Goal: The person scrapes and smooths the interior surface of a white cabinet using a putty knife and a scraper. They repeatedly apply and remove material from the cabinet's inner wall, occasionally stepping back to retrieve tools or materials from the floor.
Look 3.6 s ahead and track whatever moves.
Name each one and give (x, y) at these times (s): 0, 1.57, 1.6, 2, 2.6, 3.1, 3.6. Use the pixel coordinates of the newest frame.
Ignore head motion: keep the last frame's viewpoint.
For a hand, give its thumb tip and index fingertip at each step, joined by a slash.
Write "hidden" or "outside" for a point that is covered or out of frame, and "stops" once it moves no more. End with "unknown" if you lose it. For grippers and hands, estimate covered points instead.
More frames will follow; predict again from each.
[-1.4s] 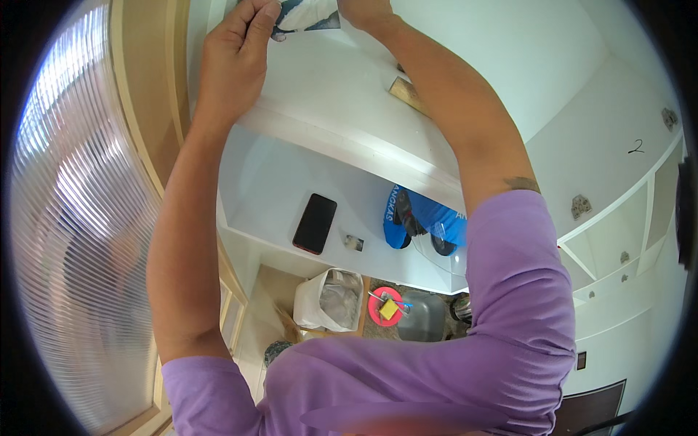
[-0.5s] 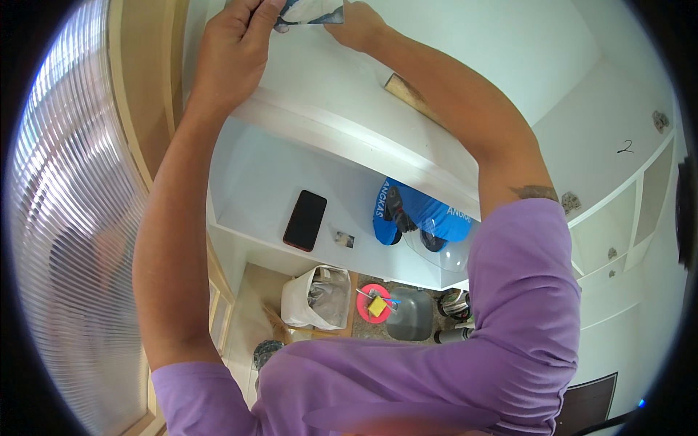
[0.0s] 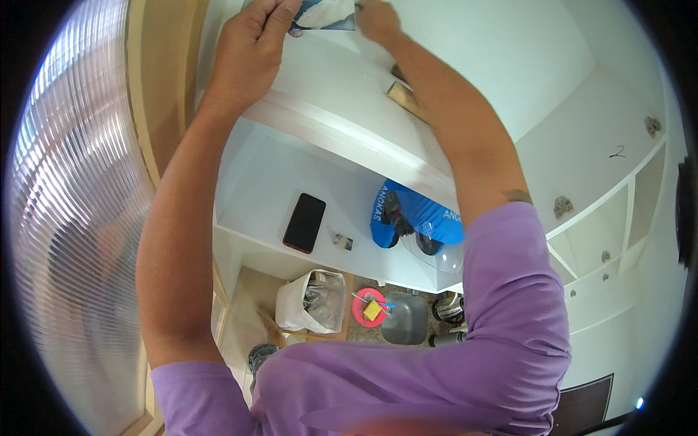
wide putty knife loaded with white putty: (324, 14) (367, 33) (367, 34) (339, 26) (308, 19) (304, 16) (312, 18)
small blue steel scraper: hidden (412, 31) (415, 37) (422, 40) (386, 14) hidden hidden
left hand: (295, 4)/(297, 9) (343, 25)/(354, 39) (347, 27)/(358, 40) (312, 20)/(325, 31) (277, 10)/(281, 24) (275, 16)/(280, 24) (281, 16)/(286, 23)
right hand: (353, 9)/(355, 13) (432, 49)/(434, 28) (426, 52)/(428, 32) (432, 49)/(420, 52) (395, 22)/(390, 21) (338, 34)/(339, 35) (364, 33)/(362, 32)

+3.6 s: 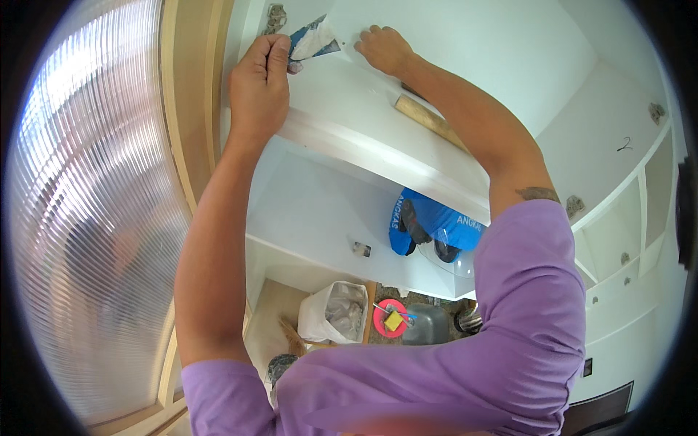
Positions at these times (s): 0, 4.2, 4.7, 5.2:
wide putty knife loaded with white putty: (313, 41) (320, 332) (370, 354) hidden
left hand: (285, 42)/(291, 47) (310, 325)/(310, 325) (365, 352)/(362, 349) (282, 371)/(278, 357)
right hand: (368, 49)/(367, 48) (435, 350)/(438, 346) (388, 361)/(396, 357) (309, 380)/(314, 384)

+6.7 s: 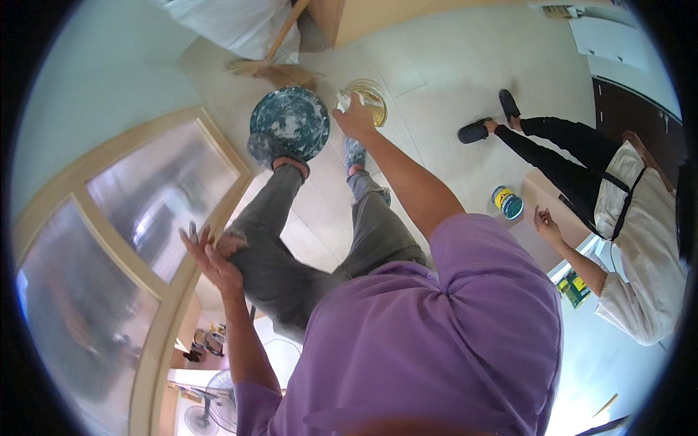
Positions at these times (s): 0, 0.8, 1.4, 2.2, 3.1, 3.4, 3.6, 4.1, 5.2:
small open yellow can of putty: (364, 105) (344, 84) stops
left hand: (204, 246)/(180, 230) (186, 236)/(164, 226) (318, 174)/(311, 149) (433, 214)/(433, 194) (527, 286)/(526, 284) (512, 302)/(509, 301) (504, 316)/(501, 315) (437, 372)/(437, 375) (411, 376)/(414, 371)
right hand: (335, 110)/(355, 91) (352, 161)/(356, 155) (412, 263)/(411, 261) (450, 318)/(450, 313) (431, 335)/(424, 333) (415, 345)/(406, 344) (404, 355)/(396, 352) (409, 375)/(413, 375) (396, 378)/(394, 374)

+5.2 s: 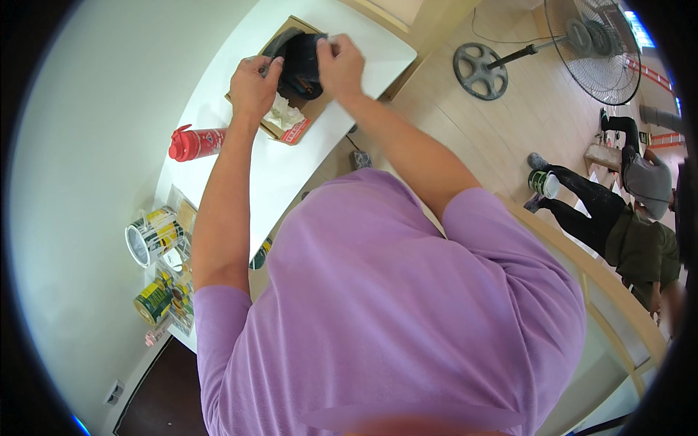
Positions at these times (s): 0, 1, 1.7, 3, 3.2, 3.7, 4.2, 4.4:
gray utility knife: hidden hidden (320, 78) (541, 307) (551, 319) (554, 373) hidden hidden
left hand: (280, 59)/(268, 62) (296, 81)/(278, 71) (299, 80)/(285, 70) (499, 225)/(500, 218) (531, 242)/(530, 238) (571, 306)/(572, 304) (615, 399)/(618, 397) (614, 389)/(619, 388)
right hand: (320, 42)/(325, 46) (311, 89)/(320, 84) (324, 89)/(334, 82) (541, 314)/(543, 298) (550, 326)/(553, 311) (553, 377)/(556, 371) unknown

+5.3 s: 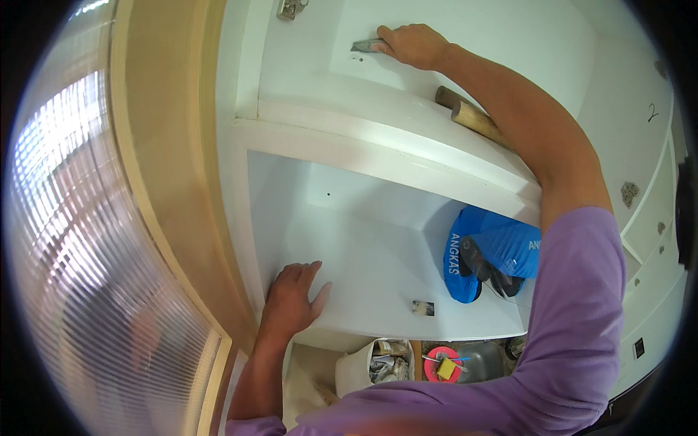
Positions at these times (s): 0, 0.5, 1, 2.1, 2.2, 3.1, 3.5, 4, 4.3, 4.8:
gray utility knife: (370, 46) (373, 51) (369, 53) (369, 57) (370, 57) (360, 70) (372, 47) (375, 52) stops
left hand: (326, 286)/(317, 265) (328, 292)/(320, 269) (330, 296)/(319, 272) stops
right hand: (375, 46)/(389, 39) (382, 57)/(397, 49) (378, 60)/(397, 56) (375, 66)/(392, 63) (375, 66)/(393, 63) (367, 74)/(383, 69) (379, 53)/(394, 49) (383, 58)/(398, 53) stops

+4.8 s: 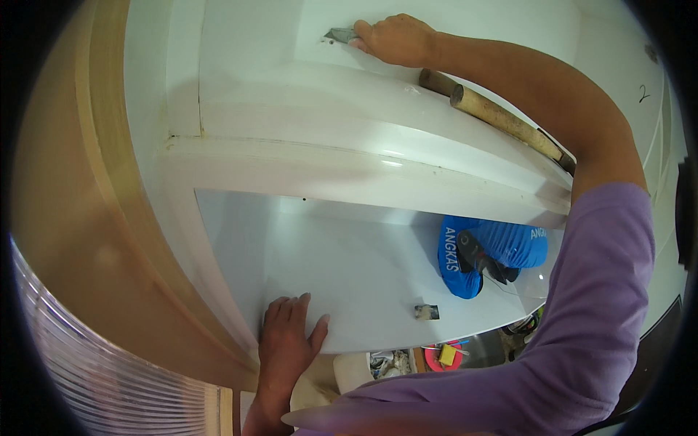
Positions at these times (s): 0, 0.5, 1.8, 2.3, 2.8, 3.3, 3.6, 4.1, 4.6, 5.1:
gray utility knife: (342, 35) (342, 40) (341, 43) (342, 32) (347, 29) (339, 37) (341, 39) (351, 33) (344, 41) (328, 17)
right hand: (351, 45)/(371, 38) (350, 49)/(369, 44) (347, 50)/(365, 45) (352, 39)/(369, 35) (355, 42)/(370, 37) (349, 45)/(365, 39) (351, 44)/(369, 39) (357, 42)/(364, 29) (357, 46)/(350, 29) (344, 23)/(346, 11)

